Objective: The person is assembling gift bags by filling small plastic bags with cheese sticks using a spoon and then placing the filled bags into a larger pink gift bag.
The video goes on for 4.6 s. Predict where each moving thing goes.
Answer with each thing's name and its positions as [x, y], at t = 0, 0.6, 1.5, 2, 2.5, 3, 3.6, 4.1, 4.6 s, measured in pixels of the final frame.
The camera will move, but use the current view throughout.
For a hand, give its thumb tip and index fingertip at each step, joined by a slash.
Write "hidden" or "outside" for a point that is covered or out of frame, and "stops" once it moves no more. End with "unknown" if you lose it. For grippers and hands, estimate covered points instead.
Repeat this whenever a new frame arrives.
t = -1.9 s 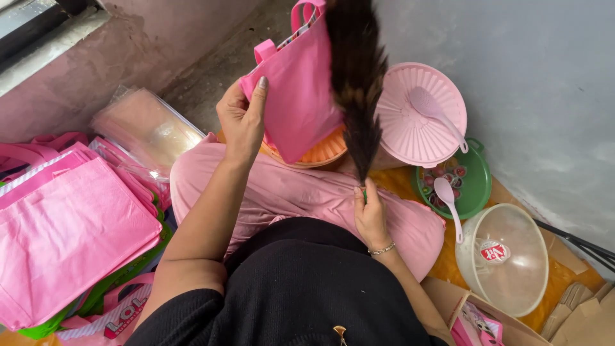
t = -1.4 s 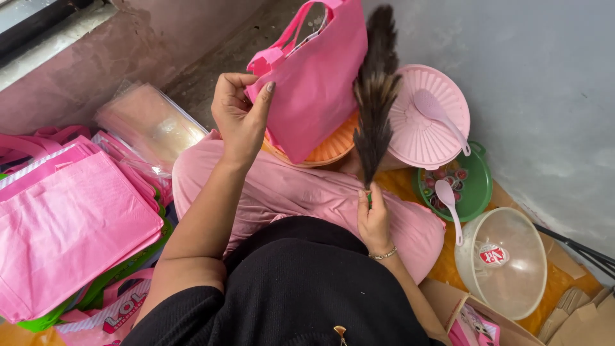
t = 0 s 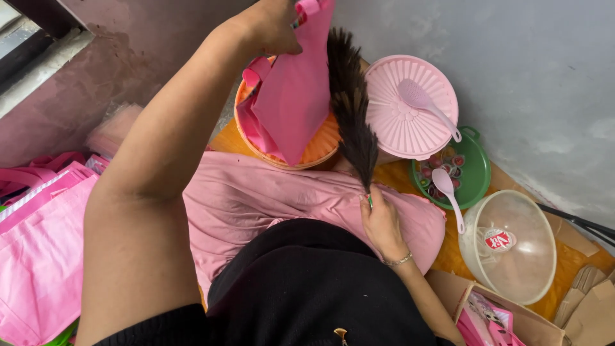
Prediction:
pink LOL gift bag: [291, 96] [317, 71] [273, 118] [272, 112] [265, 100] [260, 101] [167, 100] [169, 122] [191, 201]
feather duster: [353, 111] [369, 130] [297, 67] [301, 73] [343, 69] [303, 100] [281, 106] [290, 99] [315, 140]
left hand: [293, 51]/[294, 33] [299, 20]/[292, 34] [232, 80]/[224, 55] [291, 152]/[271, 118] [321, 183]/[244, 137] [282, 131]/[280, 117] [145, 99]/[163, 100] [130, 127]/[147, 119] [62, 216]/[65, 231]
right hand: [363, 202]/[368, 184] [388, 207]/[387, 195] [353, 177]/[347, 183] [346, 182]/[337, 175] [365, 167]/[357, 160] [334, 189]/[330, 179] [328, 213]/[326, 204] [323, 192]/[327, 184] [354, 204]/[374, 177]

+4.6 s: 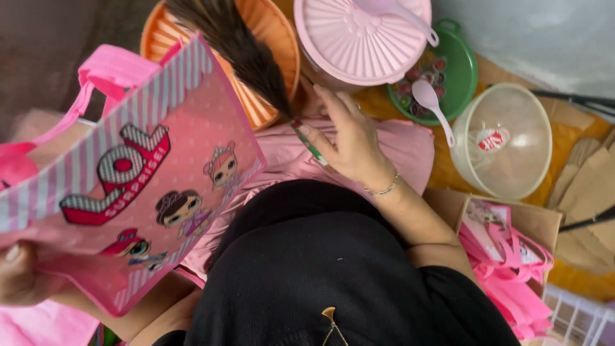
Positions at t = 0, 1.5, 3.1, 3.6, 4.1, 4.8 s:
pink LOL gift bag: [139, 183] [508, 227] [471, 217] stops
feather duster: [245, 53] [135, 34] stops
left hand: [13, 250]/[30, 261] [475, 232]/[493, 233] [278, 205]/[283, 185] [90, 228]/[89, 216] outside outside
right hand: [306, 130]/[318, 86] [545, 271]/[550, 251] unknown

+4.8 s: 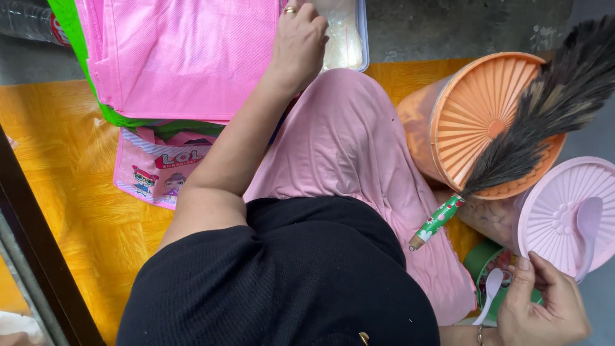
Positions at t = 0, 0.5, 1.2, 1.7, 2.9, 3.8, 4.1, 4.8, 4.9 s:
small clear zip bag: hidden hidden [365, 21] outside [520, 230] [549, 237] [534, 230] [538, 214] [535, 215]
left hand: [319, 35]/[321, 35] [325, 48]/[325, 47] [363, 4]/outside outside/[603, 97] [516, 242]/[523, 224] [537, 227]/[517, 210] [535, 219]/[519, 198] [511, 196]/[483, 179] [507, 191]/[483, 174]
right hand: [526, 261]/[534, 259] [488, 252]/[501, 245] [488, 247]/[498, 235] [562, 245]/[572, 190] [537, 241]/[539, 251] [609, 240]/[608, 248] [593, 246]/[605, 253] [586, 241]/[583, 248] [583, 251]/[580, 258]

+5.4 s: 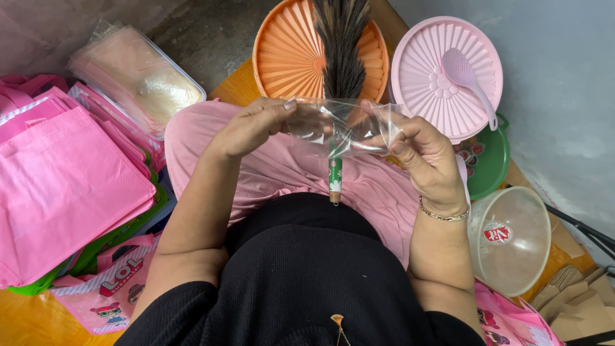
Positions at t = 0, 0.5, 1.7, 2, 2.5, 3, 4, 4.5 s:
feather duster: [343, 58] [343, 58] [300, 140] [305, 146] stops
small clear zip bag: [344, 125] [324, 130] [151, 123] [226, 115] [239, 115] [251, 119] [233, 92] [394, 77]
orange ribbed lid: [320, 62] [320, 62] [320, 62] [320, 62] [325, 63] [327, 59] [322, 88] [446, 75]
large pink rice spoon: [466, 80] [466, 80] [466, 80] [466, 80] [466, 80] [466, 80] [479, 86] [571, 109]
left hand: [298, 102]/[323, 104] [336, 141]/[324, 114] [196, 105]/[160, 94] [259, 115]/[236, 90] [268, 112]/[249, 98] [277, 117]/[261, 104] [254, 103]/[238, 84] [402, 80]/[400, 65]
right hand: [395, 139]/[394, 147] [373, 138]/[371, 140] [383, 178]/[382, 161] [352, 149]/[362, 136] [314, 124]/[322, 127] [319, 116]/[324, 121] [467, 104]/[486, 87] [551, 137]/[559, 130]

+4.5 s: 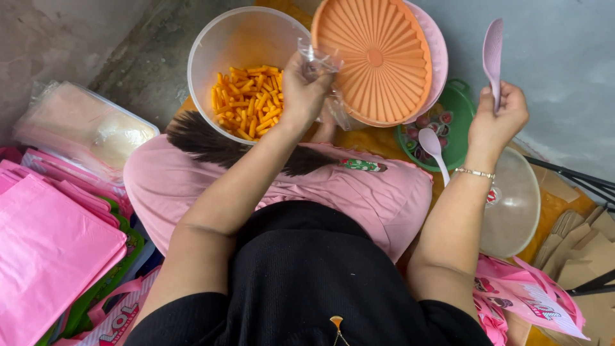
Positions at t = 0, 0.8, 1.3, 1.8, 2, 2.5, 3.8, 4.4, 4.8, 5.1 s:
small clear zip bag: [322, 72] [364, 122] [228, 105] [144, 140] [138, 140] [152, 137] [258, 52] [225, 62] [214, 62] [198, 58]
orange ribbed lid: [373, 58] [396, 63] stops
large pink rice spoon: [494, 62] [458, 100] [348, 85] [257, 72] [271, 91] [263, 110] [271, 22] [277, 65] [297, 73] [290, 74]
left hand: [330, 73]/[323, 60] [369, 121]/[350, 94] [250, 119]/[214, 83] [181, 150]/[126, 120] [170, 141]/[132, 119] [183, 137]/[119, 108] [281, 64]/[243, 30] [234, 70]/[202, 47] [229, 70]/[195, 50] [216, 60]/[181, 45]
right hand: [488, 93]/[493, 85] [456, 126]/[464, 117] [371, 107]/[372, 95] [273, 75]/[270, 74] [275, 92]/[281, 92] [278, 105]/[273, 110] [301, 25]/[300, 18] [283, 64]/[280, 62] [269, 84]/[276, 85] [270, 110]/[272, 111]

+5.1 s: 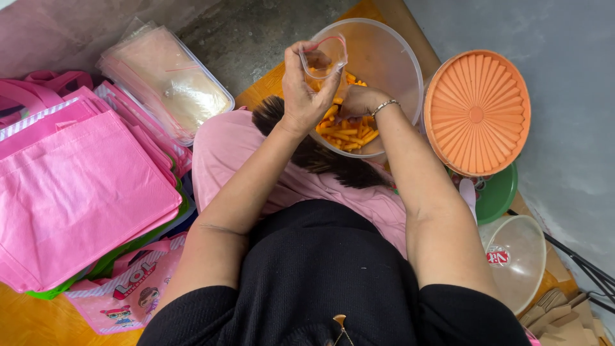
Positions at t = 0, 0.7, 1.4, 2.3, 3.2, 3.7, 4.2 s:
small clear zip bag: [324, 61] [301, 51] [382, 80] [338, 73] [291, 52] [335, 67] [377, 79]
large pink rice spoon: [379, 94] [373, 99] [428, 59] [393, 88] [358, 102] [399, 89] [417, 54]
left hand: [338, 68]/[314, 43] [323, 61]/[288, 30] [387, 96]/[371, 61] [346, 80]/[325, 56] [313, 60]/[281, 30] [346, 82]/[326, 48] [377, 98]/[371, 66]
right hand: [342, 119]/[343, 121] [394, 102]/[376, 95] [448, 72]/[437, 51] [364, 97]/[366, 98] [370, 96]/[358, 97] [416, 91]/[400, 85] [431, 67]/[421, 55]

